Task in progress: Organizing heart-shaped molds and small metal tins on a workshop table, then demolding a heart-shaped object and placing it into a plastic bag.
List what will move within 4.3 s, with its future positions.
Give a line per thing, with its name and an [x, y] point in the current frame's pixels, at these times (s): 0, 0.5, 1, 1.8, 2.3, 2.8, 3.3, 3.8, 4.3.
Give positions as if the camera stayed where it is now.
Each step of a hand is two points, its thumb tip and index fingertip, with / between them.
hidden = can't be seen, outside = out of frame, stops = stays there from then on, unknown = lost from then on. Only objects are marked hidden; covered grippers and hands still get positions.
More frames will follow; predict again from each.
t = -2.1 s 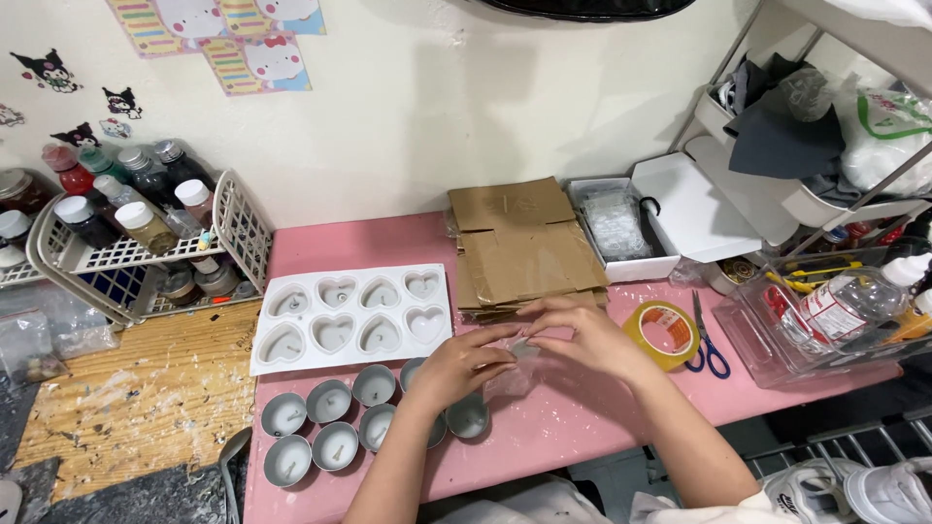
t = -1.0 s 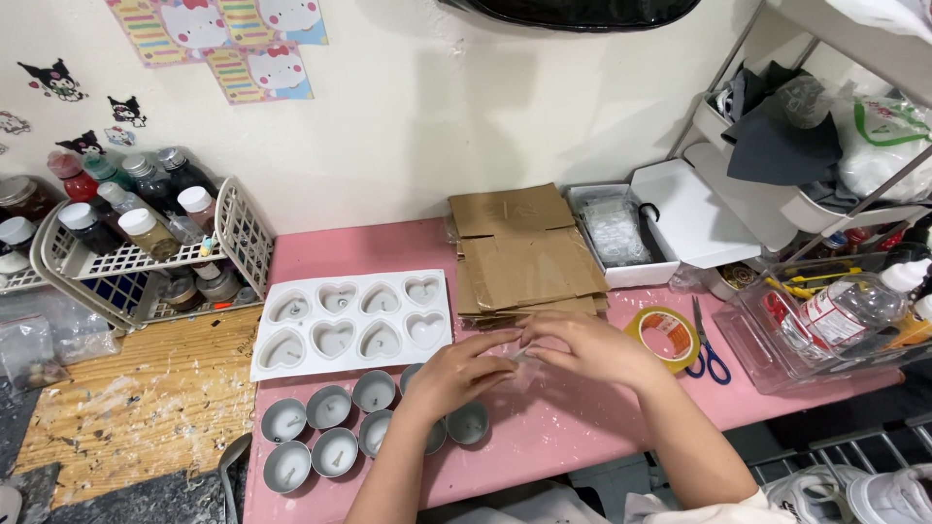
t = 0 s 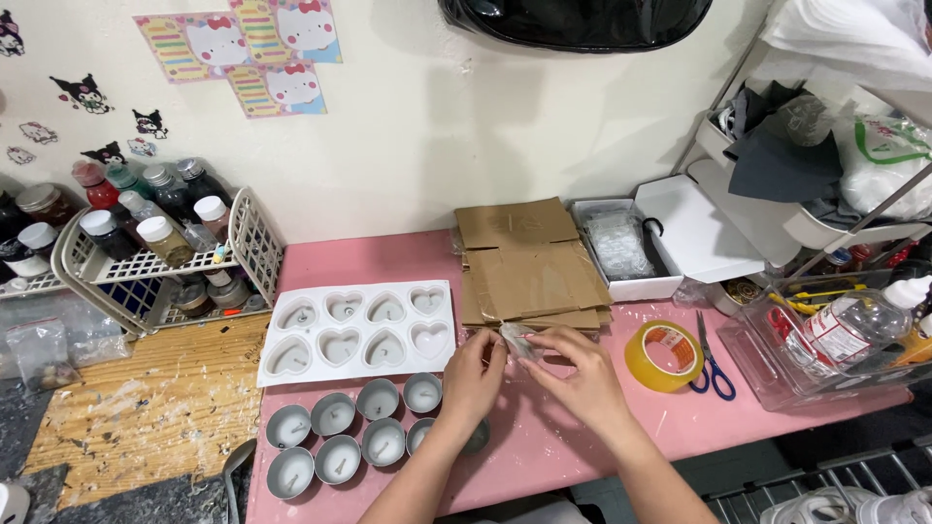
heart candle in clear bag: [517, 342] [511, 345] [507, 338] [512, 345] [516, 354] [518, 357] [521, 365] [511, 354] [507, 348]
left hand: [500, 344]/[501, 351] [507, 354]/[498, 350] [501, 351]/[498, 339] [507, 359]/[506, 349] [516, 366]/[501, 357] [514, 362]/[508, 346] [511, 363]/[501, 361] [517, 361]/[500, 354] [498, 355]/[485, 361]
right hand: [525, 370]/[526, 337] [525, 349]/[530, 340] [520, 355]/[525, 341] [522, 358]/[525, 314] [530, 351]/[528, 333] [521, 353]/[528, 338] [532, 364]/[535, 343] [530, 357]/[518, 340] [524, 367]/[515, 352]

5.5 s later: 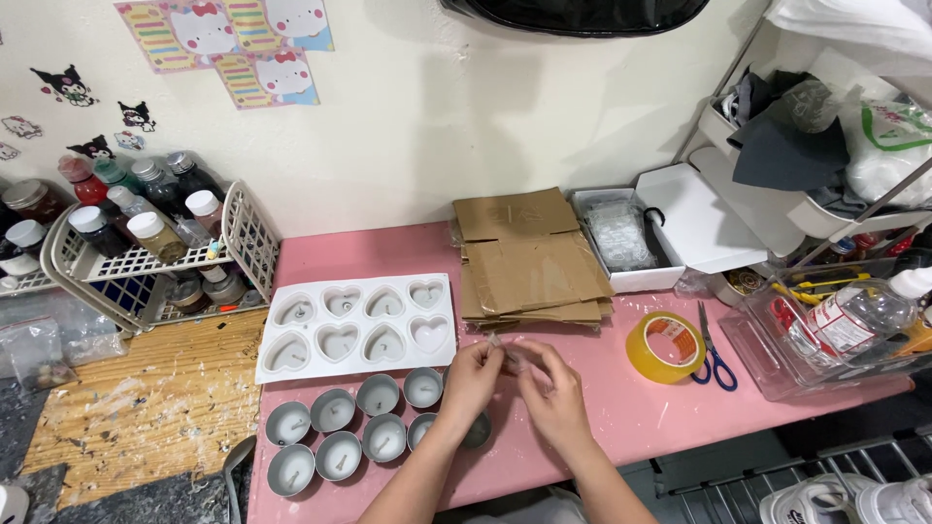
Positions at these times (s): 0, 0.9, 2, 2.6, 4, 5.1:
heart candle in clear bag: [508, 358] [510, 342] [514, 365] [513, 356] [549, 378] [604, 372]
left hand: [501, 348]/[510, 364] [504, 345]/[513, 352] [491, 340]/[487, 331] [483, 335]/[494, 330] [507, 359]/[516, 339] [582, 371]/[573, 355]
right hand: [523, 367]/[515, 342] [533, 336]/[525, 318] [532, 337]/[522, 324] [539, 345]/[525, 332] [565, 364]/[557, 358] [594, 392]/[611, 361]

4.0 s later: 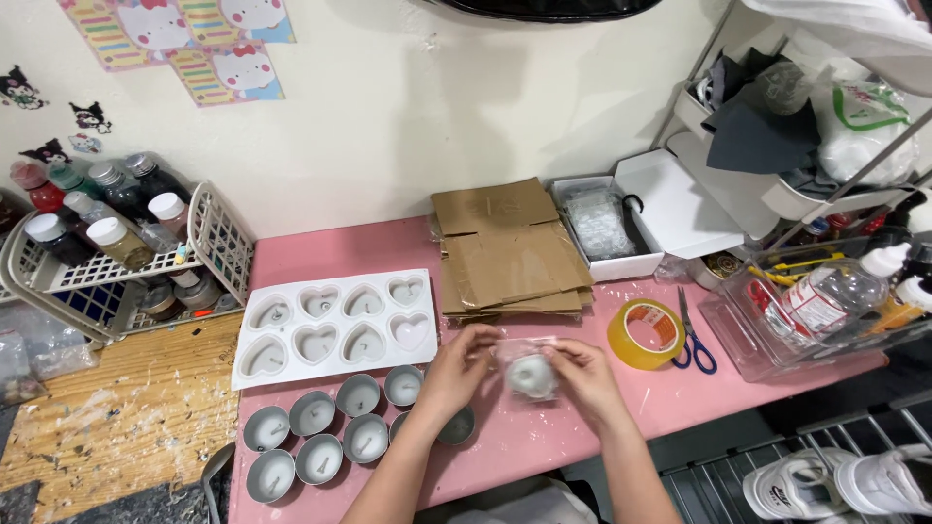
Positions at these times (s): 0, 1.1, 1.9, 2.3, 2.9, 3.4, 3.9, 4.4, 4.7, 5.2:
heart candle in clear bag: [530, 373] [586, 364] stops
clear printed plastic bag: hidden hidden hidden hidden hidden hidden hidden [544, 231] [465, 259] [370, 267]
left hand: [488, 355]/[497, 335] [565, 364]/[556, 348] [537, 329]/[505, 301] [534, 335]/[522, 313] [541, 344]/[529, 314] [542, 342]/[527, 314] [547, 332]/[536, 301] [543, 247]/[543, 246] [454, 281]/[458, 272] [367, 294]/[370, 287]
right hand: [548, 357]/[540, 351] [577, 384]/[594, 352] [562, 312]/[569, 301] [598, 249]/[631, 227] [629, 238]/[629, 235] [636, 238]/[649, 229] [652, 247]/[651, 244] [613, 259]/[607, 254] [605, 239]/[623, 225] [598, 243]/[615, 195]

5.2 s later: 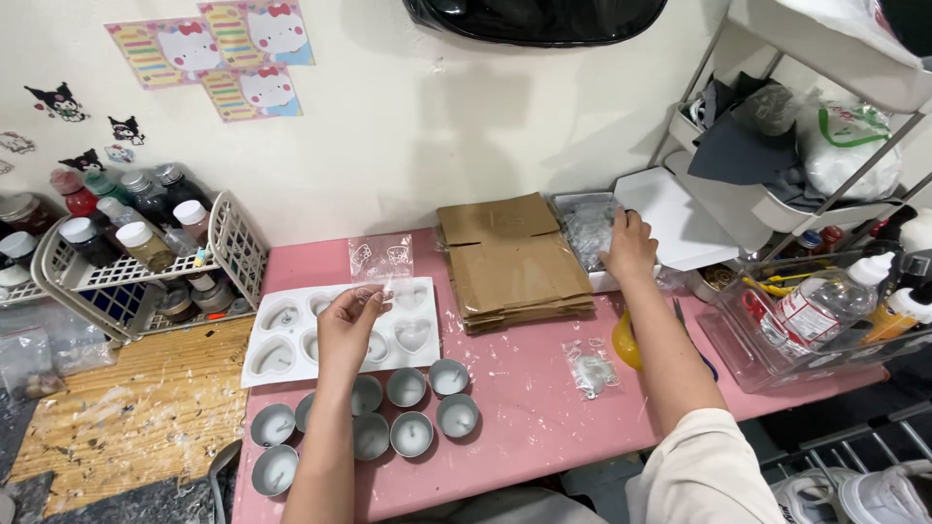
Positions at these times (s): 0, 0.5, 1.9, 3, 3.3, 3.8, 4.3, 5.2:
clear printed plastic bag: [382, 271] [390, 288] [477, 337] [464, 330] stops
left hand: [378, 296]/[381, 290] [391, 316]/[394, 309] [474, 371]/[472, 351] [420, 352]/[408, 337] [446, 351]/[444, 332] [459, 321]/[463, 324] [459, 325]/[458, 325] [424, 316]/[396, 276]
right hand: [602, 255]/[619, 208] [589, 254]/[610, 233] [528, 345]/[536, 316] [494, 379]/[485, 338] [494, 379]/[487, 337] [495, 382]/[485, 341] [494, 371]/[489, 333] [428, 285]/[440, 286]

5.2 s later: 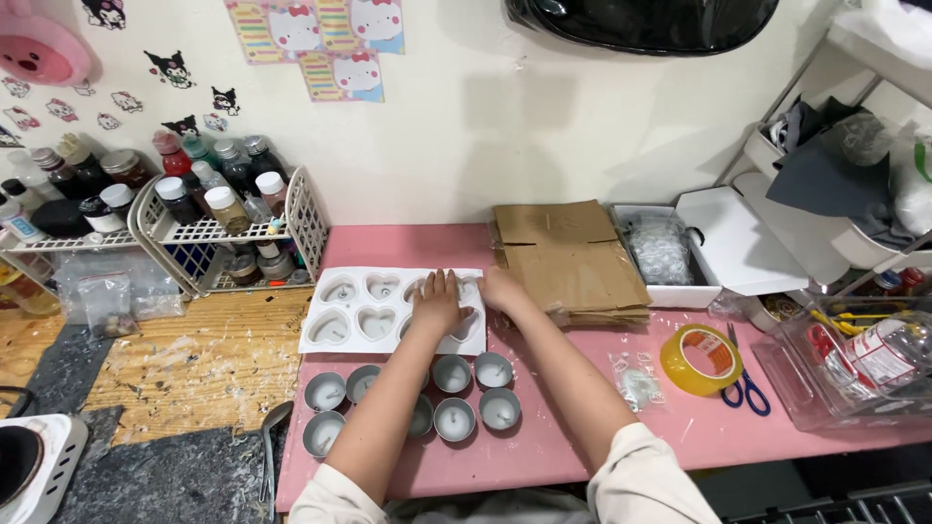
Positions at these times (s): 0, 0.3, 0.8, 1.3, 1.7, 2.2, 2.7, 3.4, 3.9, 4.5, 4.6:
pale heart-shaped candle: [464, 287] [464, 287] [463, 287] [462, 285] [461, 286] [459, 287] [457, 289] [463, 278] [471, 300] [493, 333] [493, 336]
left hand: [472, 311]/[448, 269] [473, 312]/[446, 267] [472, 314]/[442, 267] [468, 313]/[440, 266] [468, 316]/[439, 267] [461, 301]/[449, 269] [452, 301]/[453, 286] [455, 269]/[454, 263] [461, 290]/[457, 281] [492, 320]/[487, 328] [492, 323]/[484, 334]
right hand: [478, 281]/[490, 283] [469, 271]/[477, 271] [476, 277]/[482, 271] [475, 276]/[481, 257] [470, 277]/[477, 259] [469, 277]/[476, 256] [475, 275]/[474, 259] [464, 300]/[475, 262] [490, 287]/[476, 286] [502, 346]/[509, 313] [498, 357]/[505, 320]

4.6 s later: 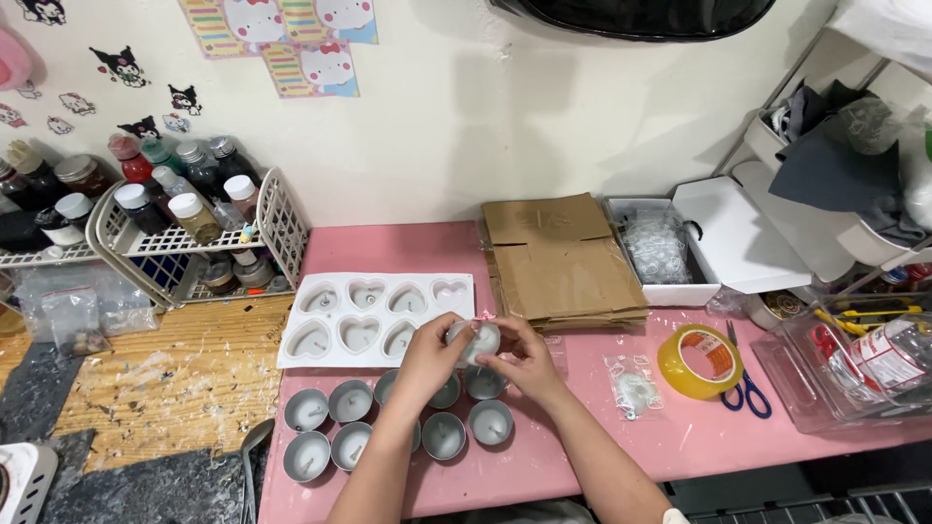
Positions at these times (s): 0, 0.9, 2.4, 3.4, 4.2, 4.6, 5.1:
clear printed plastic bag: [553, 352] [553, 352] [556, 351] [517, 349] [517, 334] [520, 326] [531, 320]
pale heart-shaped candle: [476, 341] [470, 343] [448, 332] stops
left hand: [475, 326]/[467, 337] [476, 351]/[464, 314] [441, 343]/[429, 302] [514, 354]/[503, 310] [511, 344]/[514, 334] [514, 346]/[502, 346] [541, 383]/[530, 350]
right hand: [483, 360]/[490, 321] [494, 340]/[487, 334] [546, 393]/[540, 363] [541, 330]/[537, 323] [533, 337]/[538, 331] [529, 363]/[531, 357] [534, 352]/[521, 342]

